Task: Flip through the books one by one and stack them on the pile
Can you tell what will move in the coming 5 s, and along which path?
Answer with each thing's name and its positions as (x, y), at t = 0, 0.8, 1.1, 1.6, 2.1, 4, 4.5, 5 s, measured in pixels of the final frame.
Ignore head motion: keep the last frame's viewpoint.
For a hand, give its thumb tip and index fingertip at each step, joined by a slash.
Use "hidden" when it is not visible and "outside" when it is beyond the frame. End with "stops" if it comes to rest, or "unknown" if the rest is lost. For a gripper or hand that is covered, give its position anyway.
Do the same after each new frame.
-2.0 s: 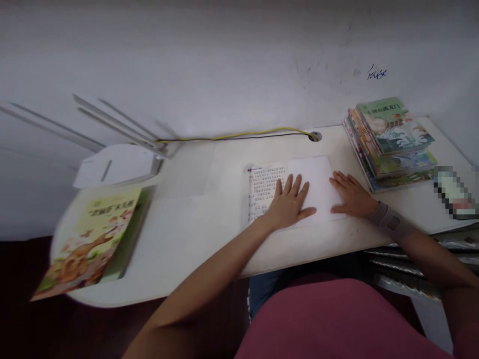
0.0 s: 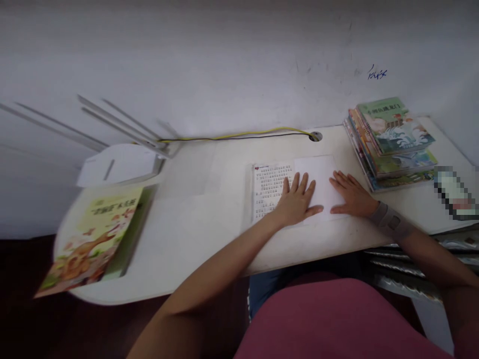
blue picture book: (295, 191) (297, 193) (297, 194) (297, 196) (297, 196) (327, 186) (321, 190) (317, 190)
clear plastic book cover: (293, 193) (289, 196) (288, 196) (292, 197) (292, 197) (289, 194) (289, 194) (280, 194)
left hand: (323, 209)/(315, 182) (268, 207)/(255, 186) (267, 208)/(252, 187) (246, 200)/(248, 192) (248, 191)/(256, 196) (320, 208)/(303, 187) (292, 203)/(284, 181) (279, 206)/(270, 187)
right hand: (329, 211)/(329, 179) (293, 221)/(285, 194) (290, 223)/(283, 196) (294, 226)/(292, 203) (297, 232)/(293, 208) (345, 186)/(341, 185) (332, 180)/(320, 152) (279, 193)/(271, 182)

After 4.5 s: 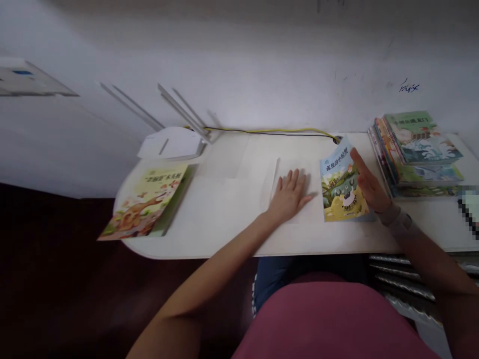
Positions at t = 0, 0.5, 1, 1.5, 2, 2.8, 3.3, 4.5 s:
blue picture book: (345, 186) (336, 189) (333, 190) (334, 191) (334, 192) (333, 193) stops
clear plastic book cover: (308, 189) (300, 189) (298, 189) (298, 191) (298, 192) (297, 192) hidden (297, 192)
left hand: (312, 197)/(306, 177) (300, 198)/(293, 180) (303, 204)/(291, 181) stops
right hand: (358, 177)/(348, 152) (302, 187)/(295, 175) (300, 183)/(292, 169) (314, 173)/(314, 157) (311, 177)/(311, 165) (308, 177)/(310, 166) (314, 183)/(318, 160) (313, 198)/(314, 173)

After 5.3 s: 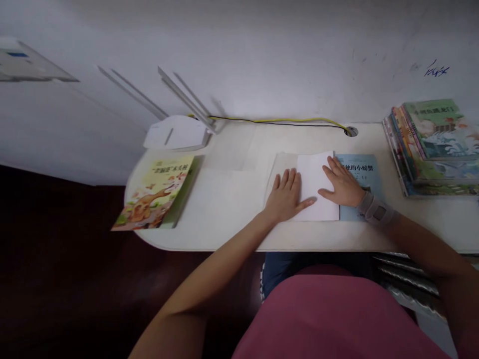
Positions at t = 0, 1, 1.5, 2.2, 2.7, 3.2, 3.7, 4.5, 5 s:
clear plastic book cover: (305, 185) (303, 187) (304, 187) (311, 188) (316, 190) stops
left hand: (313, 202)/(299, 174) (302, 204)/(290, 176) (302, 204)/(289, 176) (280, 188)/(263, 162) (309, 228)/(292, 196) (314, 236)/(295, 203) (311, 237)/(291, 201) (302, 233)/(289, 209) (287, 218)/(279, 200)
right hand: (319, 191)/(321, 167) (317, 197)/(323, 167) (314, 198)/(320, 168) (312, 199)/(321, 176) (319, 199)/(322, 190) (279, 222)/(268, 195) (273, 164)/(266, 152) (275, 167)/(272, 163) (282, 183)/(280, 185)

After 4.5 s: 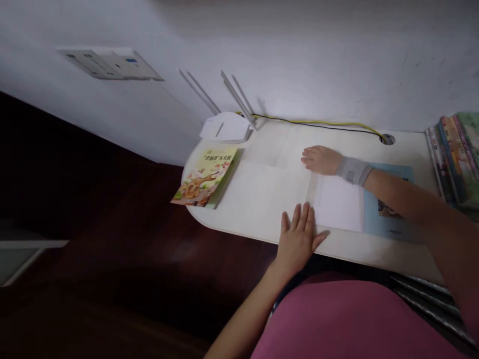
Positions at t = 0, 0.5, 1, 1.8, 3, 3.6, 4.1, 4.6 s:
blue picture book: (364, 199) (362, 199) (389, 199) (379, 196) (377, 191) (380, 195) (399, 195) outside
clear plastic book cover: (341, 196) (341, 196) (368, 184) (379, 196) (377, 191) (379, 194) (396, 194) outside
left hand: (324, 236)/(314, 209) (312, 218)/(307, 199) (345, 170)/(355, 154) (404, 224)/(396, 190) (399, 260)/(418, 220) (363, 211)/(358, 190) (382, 215)/(371, 188) unknown
right hand: (306, 166)/(302, 162) (311, 183)/(308, 185) (371, 159)/(356, 163) (413, 206)/(399, 193) (389, 203)/(390, 184) (406, 232)/(403, 211) (430, 230)/(427, 209) outside

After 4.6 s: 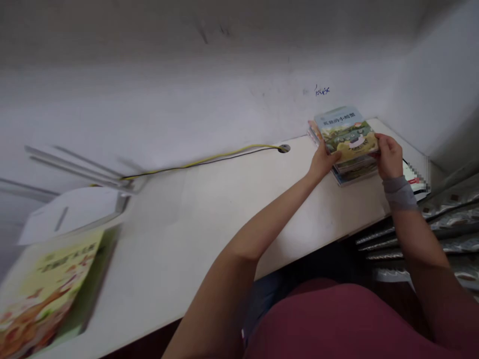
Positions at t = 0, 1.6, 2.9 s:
blue picture book: (347, 135) (342, 129) (337, 128)
clear plastic book cover: (153, 199) (153, 199) (195, 195)
right hand: (379, 138)/(373, 138) (359, 130)/(361, 121) (261, 202)/(258, 183)

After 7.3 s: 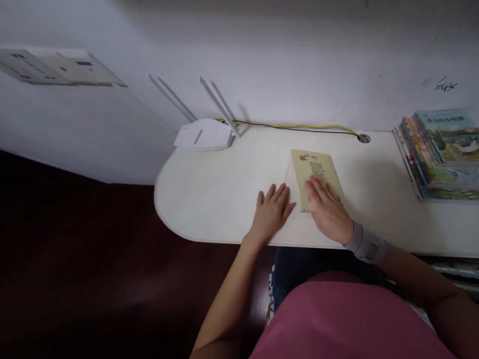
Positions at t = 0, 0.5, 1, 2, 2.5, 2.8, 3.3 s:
yellow picture book: (317, 181) (309, 184) (308, 185) (306, 184) (327, 183) (323, 184) (319, 188)
clear plastic book cover: (307, 185) (305, 186) (304, 187) (320, 187) (327, 187) (326, 187) (323, 190)
left hand: (290, 204)/(290, 188) (283, 209)/(287, 190) (280, 204)/(284, 192) (261, 199)/(272, 189) (364, 206)/(363, 182) (359, 215)/(358, 193) (353, 220)/(352, 197)
right hand: (315, 205)/(304, 181) (290, 212)/(287, 194) (308, 217)/(305, 196) (316, 202)/(314, 207) (370, 200)/(363, 185) (379, 198)/(371, 187) (363, 222)/(366, 198)

